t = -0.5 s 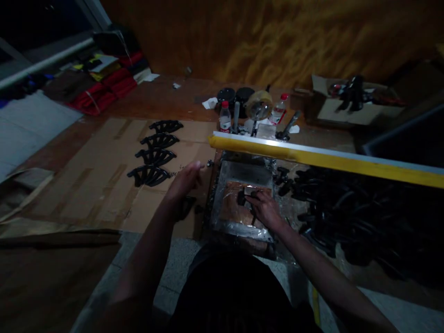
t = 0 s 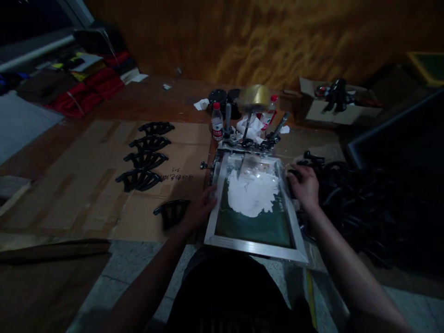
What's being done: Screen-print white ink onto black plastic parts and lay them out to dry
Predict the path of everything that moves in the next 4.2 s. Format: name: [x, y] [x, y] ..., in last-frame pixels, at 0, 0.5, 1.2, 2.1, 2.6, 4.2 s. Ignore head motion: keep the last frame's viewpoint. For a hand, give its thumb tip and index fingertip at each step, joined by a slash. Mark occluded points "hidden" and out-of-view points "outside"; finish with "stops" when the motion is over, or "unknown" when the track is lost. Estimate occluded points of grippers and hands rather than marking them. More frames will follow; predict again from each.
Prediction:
aluminium printing screen with green mesh: [253, 203] [248, 200] [254, 202] [285, 156] [285, 156] [249, 201]
small ink-covered squeegee: [249, 167] [240, 207] [257, 135] [257, 135] [257, 135] [238, 205]
left hand: [215, 197]/[217, 188] [219, 203]/[217, 192] [212, 187]/[218, 187] unknown
right hand: [289, 172]/[290, 165] [250, 211]/[242, 210] [267, 159]/[269, 143] [282, 188]/[274, 187] [275, 196]/[273, 191] [247, 209]/[241, 206]

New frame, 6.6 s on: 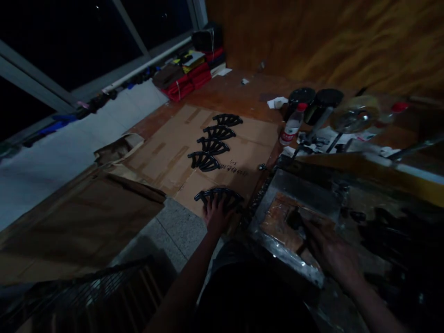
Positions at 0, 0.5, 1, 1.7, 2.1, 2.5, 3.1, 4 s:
black plastic T-shaped handle: [236, 202] [227, 201] [215, 197] [206, 179] stops
black plastic T-shaped handle: [228, 199] [220, 198] [209, 194] [200, 177] stops
black plastic T-shaped handle: [221, 197] [213, 196] [202, 191] [194, 176] stops
black plastic T-shaped handle: [213, 197] [204, 193] [195, 188] [187, 175] stops
black plastic T-shaped handle: [203, 200] [198, 195] [189, 188] [180, 175] stops
left hand: [233, 210]/[224, 198] [220, 211]/[217, 199] [206, 206]/[205, 195] [202, 193]/[200, 184] [221, 194]/[225, 190] stops
right hand: [312, 237]/[304, 222] [308, 237]/[301, 223] [216, 216]/[213, 216] [227, 200]/[221, 195] [231, 178]/[227, 177] [222, 157]/[223, 154] [215, 172]/[213, 176] [306, 245]/[297, 236]

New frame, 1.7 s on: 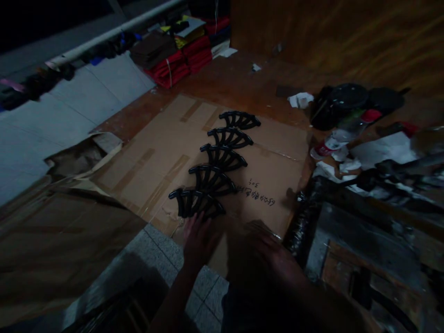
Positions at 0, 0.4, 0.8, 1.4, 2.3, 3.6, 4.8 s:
aluminium printing screen with green mesh: hidden hidden hidden hidden hidden [401, 320] outside
black plastic T-shaped handle: [373, 295] hidden hidden hidden [399, 323] hidden hidden
left hand: [215, 232]/[212, 219] [242, 233]/[245, 225] [247, 239]/[247, 230] [244, 236]/[245, 227] unknown
right hand: [256, 250]/[245, 238] [257, 212]/[249, 207] [238, 176]/[238, 169] [231, 199]/[227, 202] outside outside/[385, 323] outside

